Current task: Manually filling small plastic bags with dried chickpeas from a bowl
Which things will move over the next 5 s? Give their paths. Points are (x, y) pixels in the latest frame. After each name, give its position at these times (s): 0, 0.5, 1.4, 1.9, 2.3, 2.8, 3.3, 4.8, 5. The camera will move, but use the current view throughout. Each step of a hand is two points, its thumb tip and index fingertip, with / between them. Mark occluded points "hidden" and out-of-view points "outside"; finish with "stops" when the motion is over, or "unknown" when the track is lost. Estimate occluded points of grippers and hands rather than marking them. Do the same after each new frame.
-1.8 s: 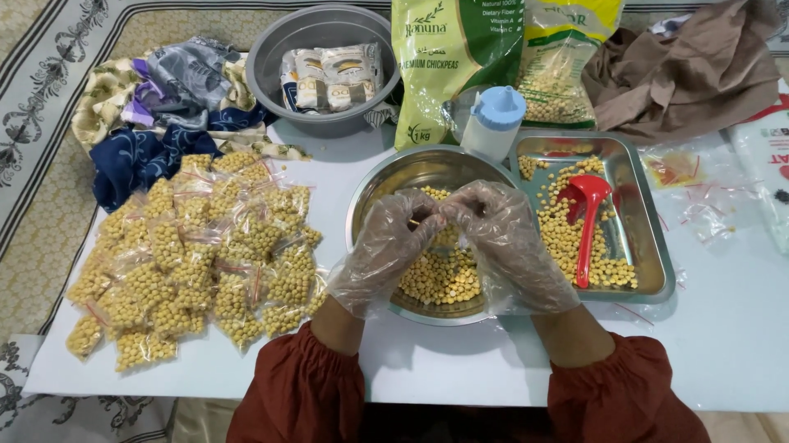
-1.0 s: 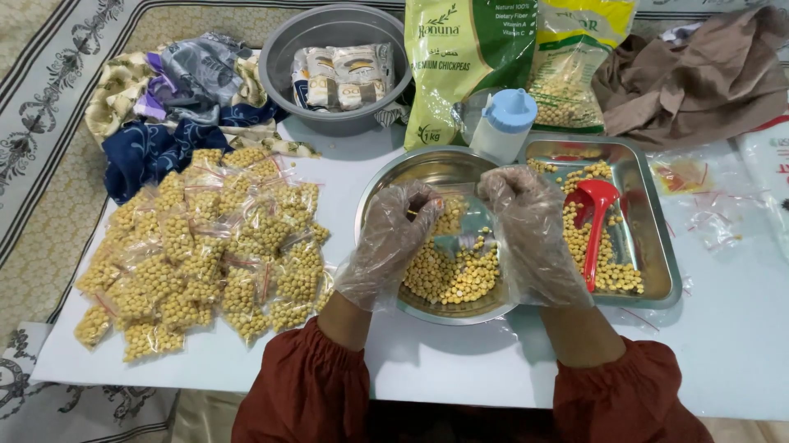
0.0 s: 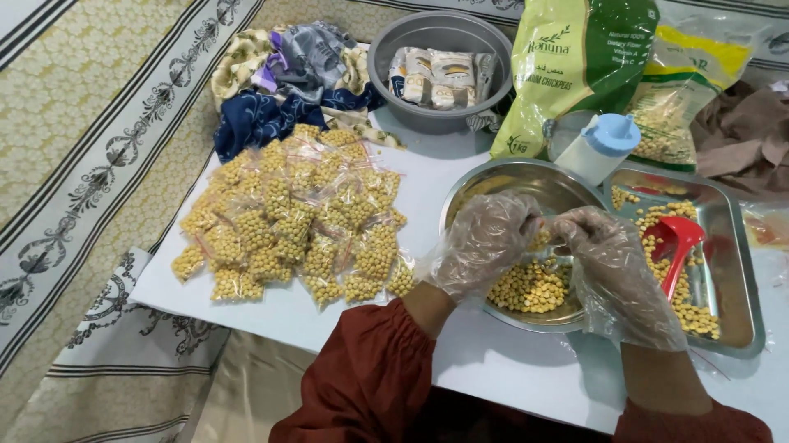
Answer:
small zip bag of chickpeas: (539, 237) (417, 199) hidden hidden hidden hidden hidden hidden hidden
left hand: (534, 213)/(527, 225) (400, 184)/(398, 177) (506, 251)/(504, 241) (644, 305)/(649, 291) outside (783, 244)/(771, 237) outside (533, 202)/(538, 190) (531, 203)/(545, 192)
right hand: (558, 227)/(551, 230) (426, 170)/(423, 170) (509, 244)/(507, 236) (713, 300)/(715, 292) outside (770, 295)/(758, 288) outside (549, 210)/(548, 210) (551, 212)/(549, 213)

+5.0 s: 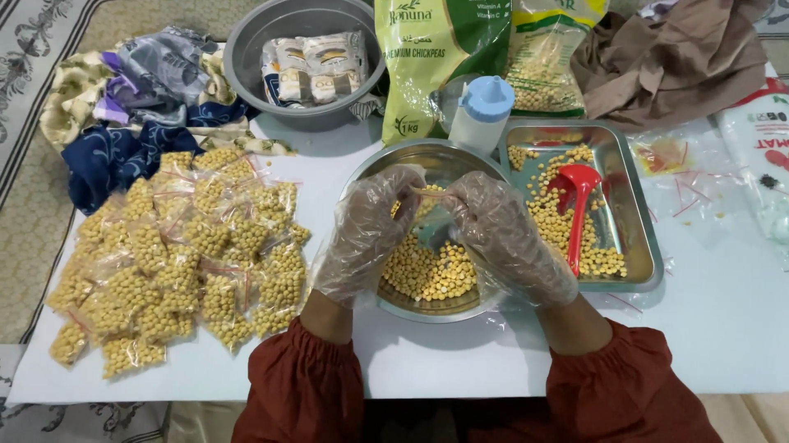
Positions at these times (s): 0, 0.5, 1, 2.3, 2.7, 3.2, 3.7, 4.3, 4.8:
small clear zip bag with red seal: (429, 209) (430, 211) (430, 215) (434, 218) (432, 214) (435, 219) (434, 220) (438, 222) (442, 219)
left hand: (418, 196)/(428, 181) (418, 200)/(427, 181) (424, 205)/(433, 187) (433, 210)/(440, 205) (423, 195)/(430, 187) (431, 198)/(435, 192) (430, 197)/(433, 195) (433, 205)/(439, 200) (433, 210)/(442, 207)
right hand: (445, 197)/(445, 198) (447, 196)/(449, 178) (442, 200)/(441, 194) (443, 213)/(443, 208) (447, 204)/(440, 197) (444, 200)/(443, 197) (447, 194)/(441, 194) (441, 197)/(440, 183) (448, 193)/(442, 184)

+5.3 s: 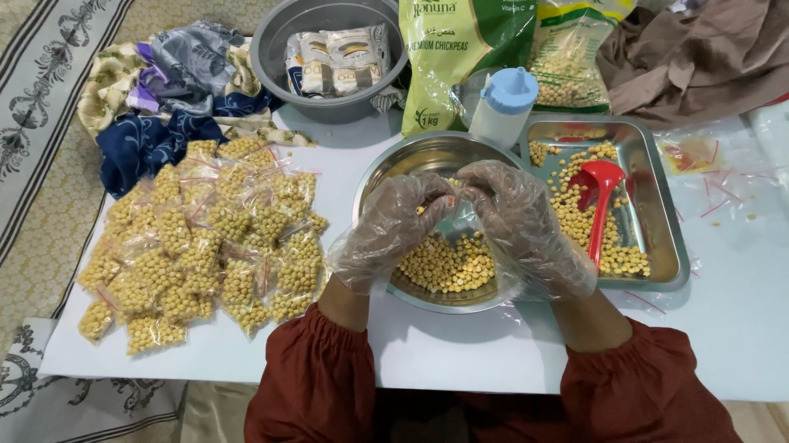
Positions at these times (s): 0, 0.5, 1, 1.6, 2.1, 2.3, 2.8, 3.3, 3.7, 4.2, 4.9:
small clear zip bag with red seal: (457, 207) (457, 205) (448, 199) (448, 207) (449, 208) (449, 207) (452, 209) (454, 204) (448, 203) (446, 198) (440, 197)
left hand: (454, 195)/(459, 192) (448, 196)/(454, 197) (440, 192)/(454, 193) (443, 191)/(454, 189) (442, 197)/(456, 190) (441, 195)/(456, 188) (451, 203)/(456, 199) (450, 196)/(453, 199) (441, 197)/(447, 203) (440, 179)/(450, 169) (461, 217)/(449, 159)
right hand: (466, 182)/(463, 169) (460, 186)/(460, 173) (462, 188)/(467, 183) (448, 201)/(445, 181) (451, 196)/(446, 182) (448, 196)/(447, 184) (455, 196)/(453, 190) (462, 188)/(464, 188) (470, 202)/(477, 195) (456, 201)/(451, 193) (454, 193)/(449, 198)

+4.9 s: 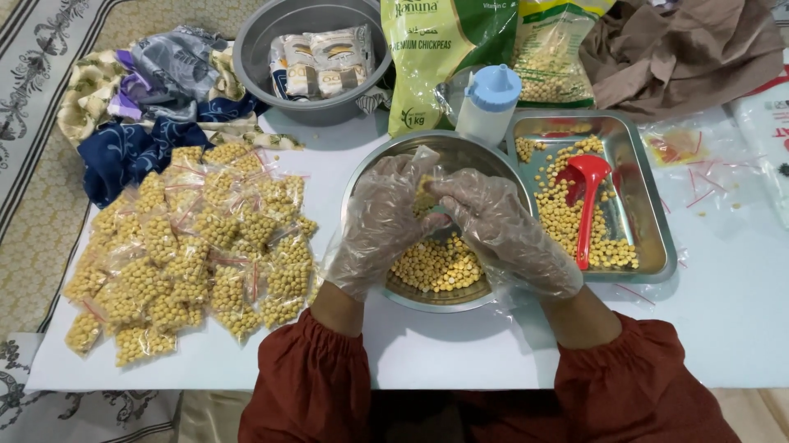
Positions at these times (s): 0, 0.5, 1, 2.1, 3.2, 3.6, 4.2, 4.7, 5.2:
small clear zip bag with red seal: (427, 197) (423, 197) (432, 198) (424, 205) (408, 197) (425, 209) (410, 203) (428, 210) (412, 206)
left hand: (448, 215)/(435, 158) (443, 202)/(423, 171) (448, 195)/(429, 181) (432, 192)/(427, 182) (392, 236)/(409, 169) (426, 193)/(424, 194) (403, 208)/(407, 204) (406, 168)/(441, 180) (380, 186)/(400, 180)
right hand: (439, 192)/(435, 197) (438, 201)/(423, 195) (458, 210)/(436, 187) (456, 219)/(444, 224) (435, 202)/(427, 222) (469, 191)/(456, 188) (440, 247)/(433, 229) (485, 182)/(475, 168) (516, 224)/(484, 192)

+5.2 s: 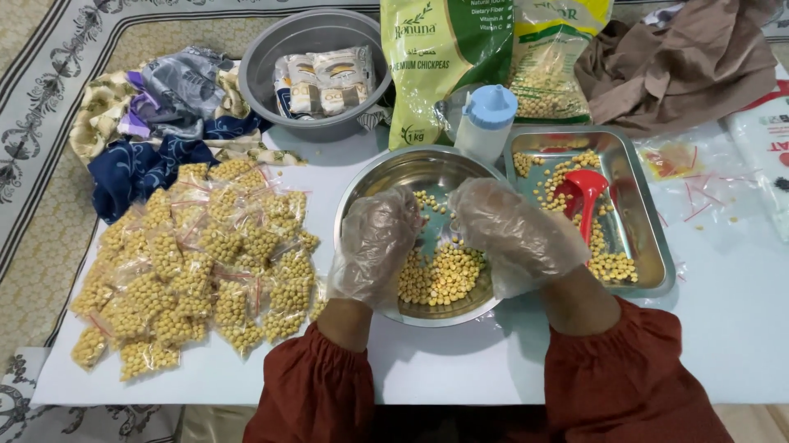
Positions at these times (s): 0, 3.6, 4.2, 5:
small clear zip bag with red seal: (413, 221) (404, 219) (430, 230) (419, 217)
left hand: (381, 202)/(401, 196) (401, 255)/(392, 201) (422, 203)/(448, 225) (431, 225)/(420, 203)
right hand: (515, 241)/(483, 209) (415, 249)/(441, 267) (448, 220)/(432, 209) (471, 220)/(475, 242)

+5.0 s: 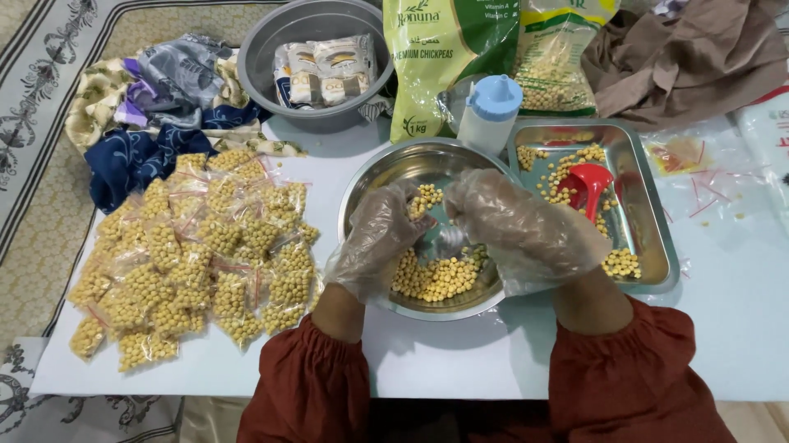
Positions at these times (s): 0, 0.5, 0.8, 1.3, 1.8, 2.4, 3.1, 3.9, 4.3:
small clear zip bag with red seal: (418, 209) (423, 208) (418, 205) (431, 194) (435, 194) (437, 205) stops
left hand: (430, 218)/(419, 196) (444, 217)/(433, 197) (445, 209)/(436, 188) (446, 221)/(444, 198) (444, 220)/(447, 194) (448, 201)/(444, 189) (428, 183)/(430, 183) (428, 185)/(434, 190) (437, 190)/(443, 194)
right hand: (470, 213)/(474, 236) (411, 208)/(417, 207) (418, 215)/(413, 214) (455, 187)/(453, 182) (451, 183)/(449, 188) (448, 191)/(445, 187) (436, 187)/(432, 182) (439, 193)/(432, 195) (446, 198)/(438, 196)

